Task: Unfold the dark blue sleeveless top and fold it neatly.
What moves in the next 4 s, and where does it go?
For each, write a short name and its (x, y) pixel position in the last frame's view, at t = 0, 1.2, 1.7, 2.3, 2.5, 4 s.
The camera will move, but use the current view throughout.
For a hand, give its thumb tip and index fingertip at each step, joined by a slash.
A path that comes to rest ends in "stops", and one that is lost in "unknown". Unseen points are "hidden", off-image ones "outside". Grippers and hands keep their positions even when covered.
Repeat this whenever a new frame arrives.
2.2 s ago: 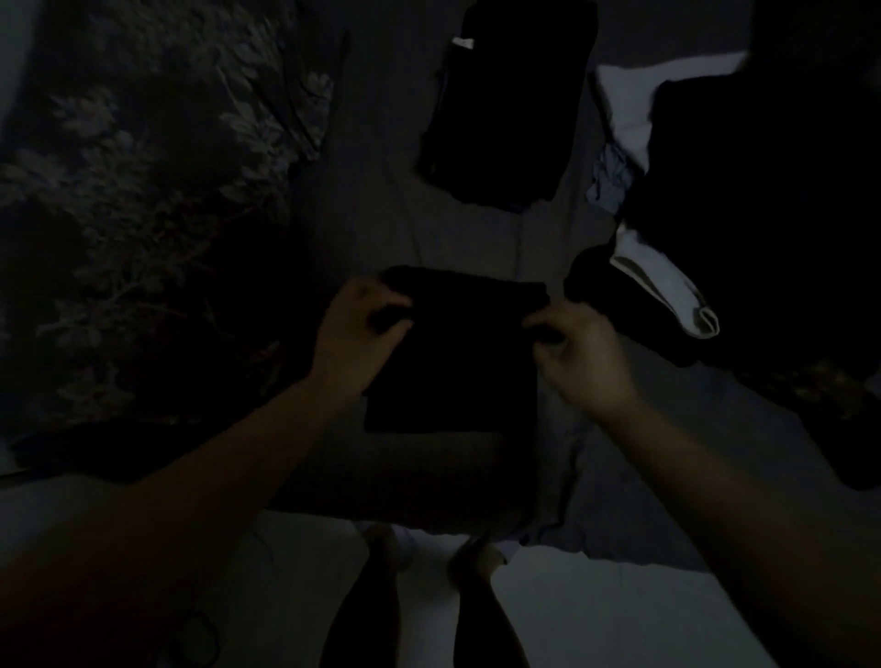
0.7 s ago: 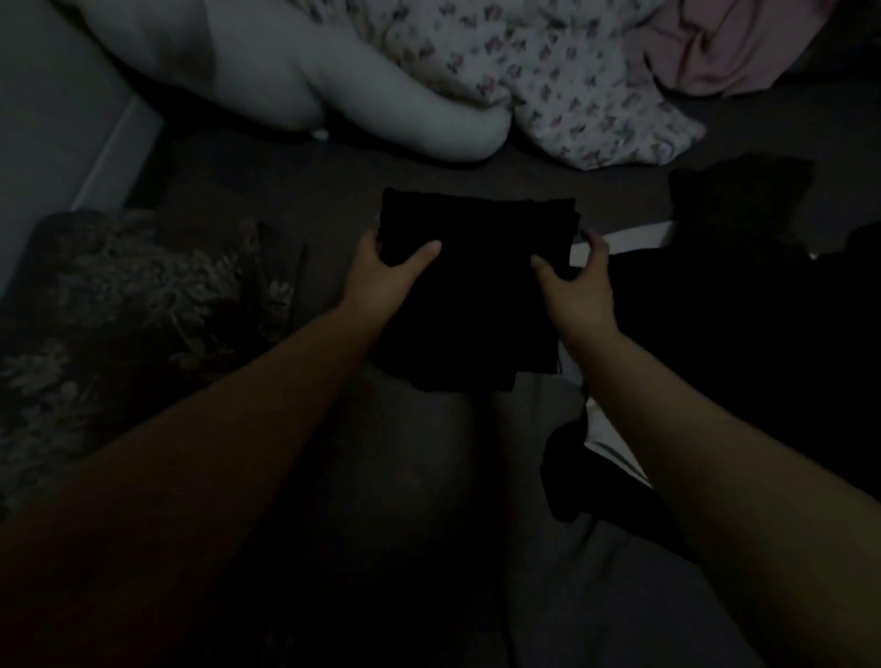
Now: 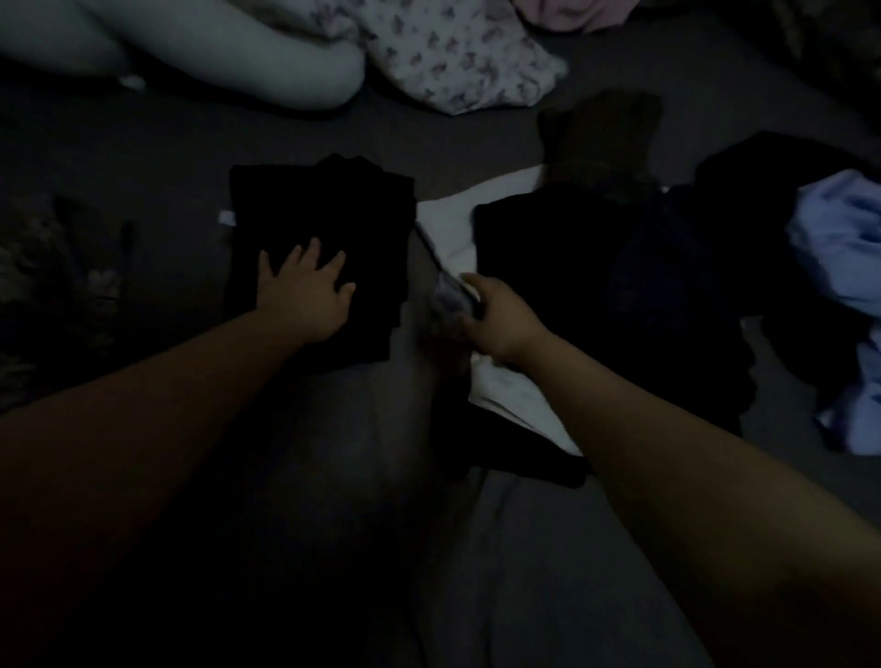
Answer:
dark blue sleeveless top: (663, 273) (733, 375) (651, 521) (528, 597) (512, 589) (538, 544)
left hand: (350, 281)/(335, 244) (543, 453)/(528, 448) (568, 556)/(534, 501) (348, 618)/(324, 592) (434, 620)/(431, 543) (473, 378)/(459, 382)
right hand: (459, 309)/(467, 271) (660, 440)/(654, 423) outside (580, 562)/(606, 538) (581, 542)/(609, 518) (662, 416)/(681, 441)

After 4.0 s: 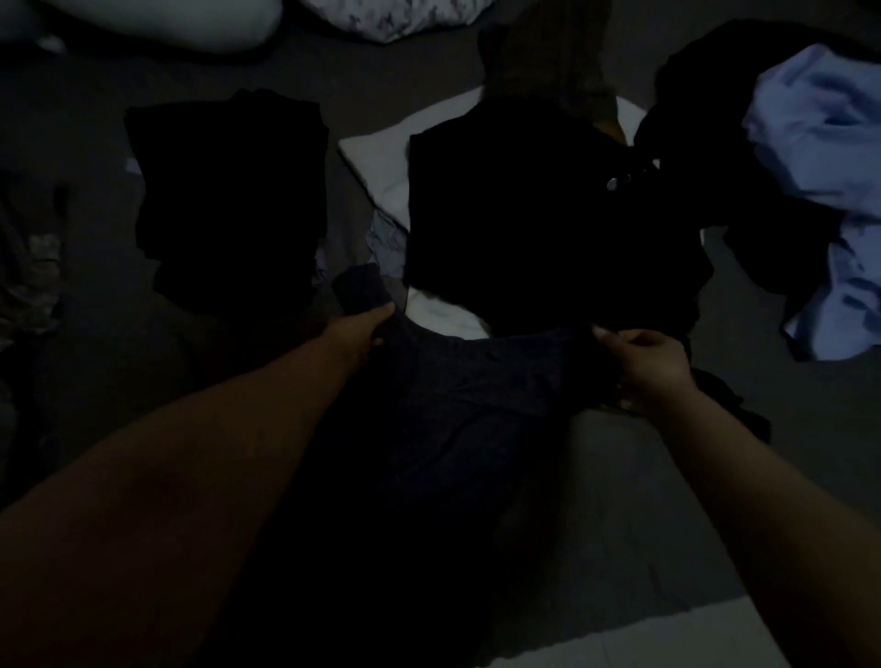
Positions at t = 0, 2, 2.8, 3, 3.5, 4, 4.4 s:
dark blue sleeveless top: (447, 455) (429, 476) (441, 431) (433, 425) (403, 491) (362, 574) (370, 573)
left hand: (400, 307)/(393, 315) (315, 437)/(302, 420) (386, 217)/(379, 213) (399, 198)/(394, 189) (326, 367)/(346, 356) (248, 589)/(275, 575) (245, 624)/(266, 605)
right hand: (591, 329)/(607, 351) (545, 452)/(557, 455) (590, 273)/(602, 268) (579, 277)/(590, 275) (527, 424)/(525, 413) outside outside

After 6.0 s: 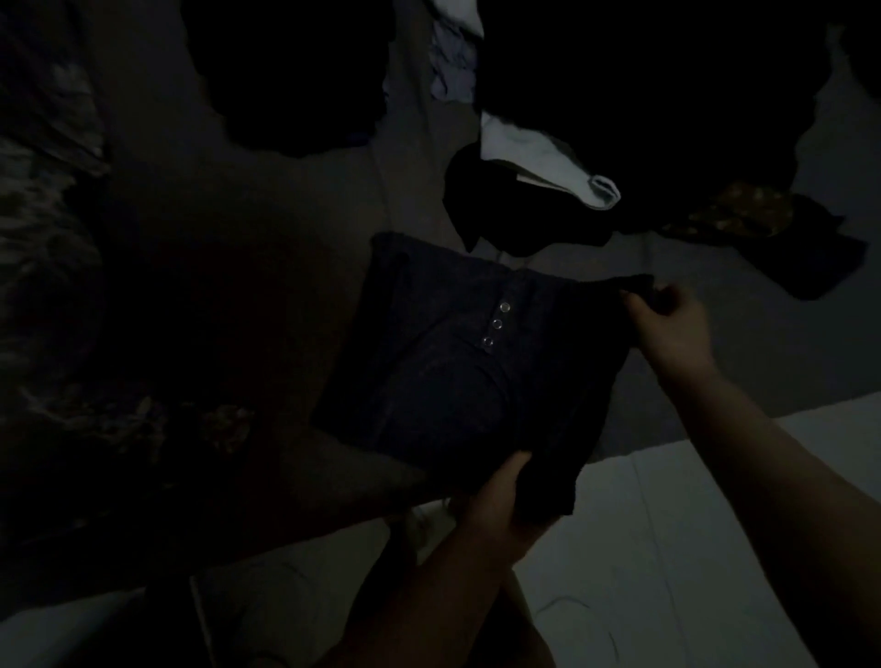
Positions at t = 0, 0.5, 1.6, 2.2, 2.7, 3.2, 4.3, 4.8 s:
dark blue sleeveless top: (475, 372) (386, 353) (413, 334) (421, 314) (370, 202) (406, 361) (412, 275) (384, 205)
left hand: (538, 455)/(560, 459) (338, 425)/(368, 412) (389, 270)/(349, 243) (419, 209)/(387, 227) (332, 294)/(328, 181) (353, 470)/(371, 436) (349, 288)/(353, 285) (339, 175)/(346, 200)
right hand: (619, 289)/(624, 301) (380, 232)/(417, 230) (433, 309)/(441, 298) (438, 234)/(451, 235) (425, 301)/(392, 240) (459, 454)/(418, 443) (453, 221)/(469, 261) (406, 165)/(423, 152)

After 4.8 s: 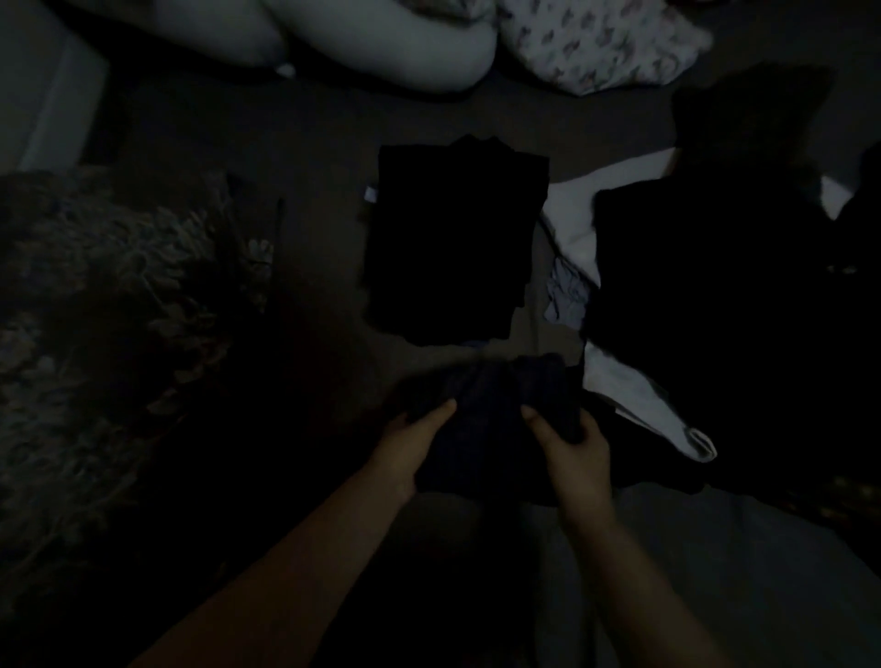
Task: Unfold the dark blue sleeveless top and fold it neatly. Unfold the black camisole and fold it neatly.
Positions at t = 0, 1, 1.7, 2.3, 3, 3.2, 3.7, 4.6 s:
dark blue sleeveless top: (493, 427) (457, 210) stops
black camisole: hidden hidden (790, 460) (580, 555) (501, 576) (490, 580) (489, 615) (580, 588)
left hand: (464, 401)/(456, 408) (492, 223)/(486, 183) (628, 563)/(604, 552) (424, 564)/(415, 551) (523, 559)/(531, 577) (509, 596)/(503, 579) (463, 643)/(481, 622) (611, 630)/(611, 569)
right hand: (527, 410)/(542, 396) (572, 330)/(586, 306) (731, 467)/(738, 467) (591, 647)/(600, 596) outside/(495, 609) (544, 644)/(535, 657) (569, 613)/(574, 592) outside

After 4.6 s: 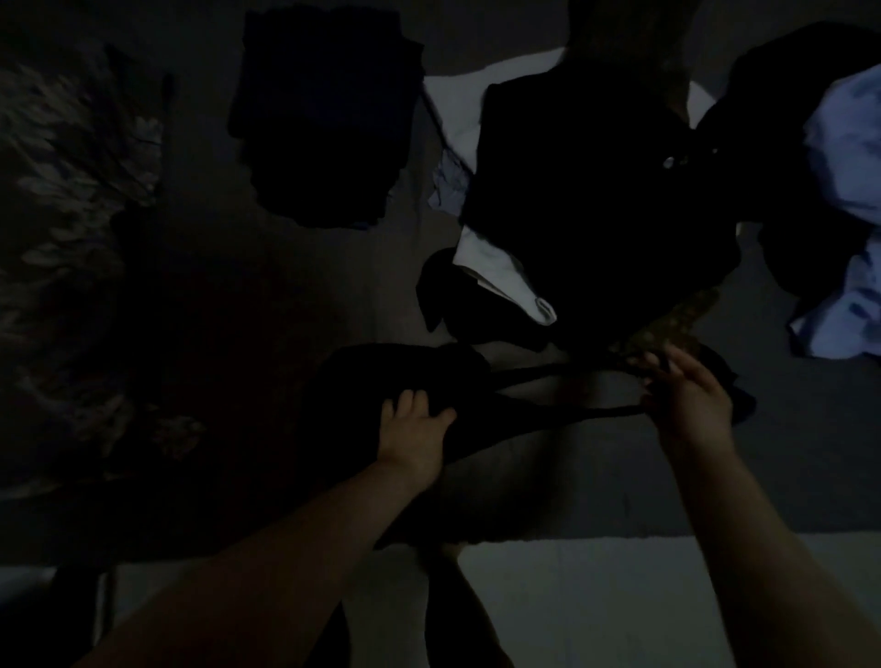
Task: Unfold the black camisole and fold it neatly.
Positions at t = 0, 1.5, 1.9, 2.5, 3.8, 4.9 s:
black camisole: (420, 406) (386, 400) (308, 408) (348, 403) (437, 417) (429, 393)
left hand: (444, 438)/(453, 399) (332, 436)/(308, 422) (247, 436)/(229, 421) (315, 370)/(321, 367) (372, 358)/(397, 359) (333, 314)/(346, 294)
right hand: (657, 371)/(661, 349) (470, 318)/(440, 316) (381, 356)/(384, 364) (448, 352)/(441, 363) (491, 435)/(516, 372) (508, 433)/(510, 401)

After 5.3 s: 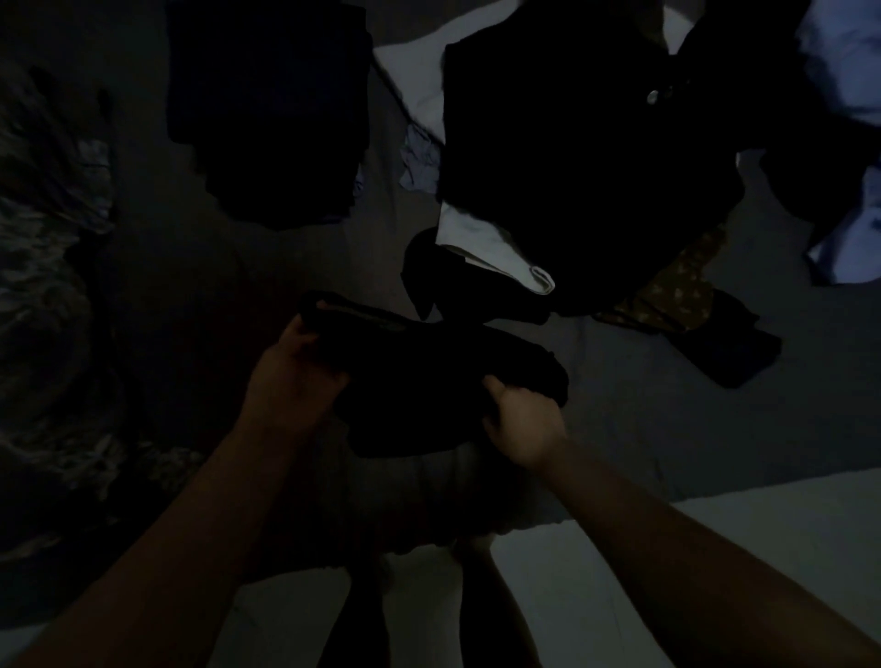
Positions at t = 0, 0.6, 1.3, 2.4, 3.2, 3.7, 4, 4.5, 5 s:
black camisole: (434, 386) (482, 420) (500, 421) (504, 422) (524, 436) (557, 446) (530, 440) (520, 434) (525, 441)
left hand: (331, 336)/(333, 307) (406, 350)/(416, 321) (340, 316)/(320, 263) (502, 479)/(526, 437) (511, 489)/(534, 454) (545, 558)/(526, 512) (413, 501)/(436, 461) (459, 391)/(437, 362) (332, 332)/(333, 306)
right hand: (484, 409)/(483, 372) (495, 466)/(505, 430) (581, 485)/(624, 412) (520, 483)/(525, 443) (542, 501)/(540, 484) (705, 427)/(670, 431) (717, 415)/(687, 402) (695, 416)/(696, 381) (760, 314)/(743, 269)

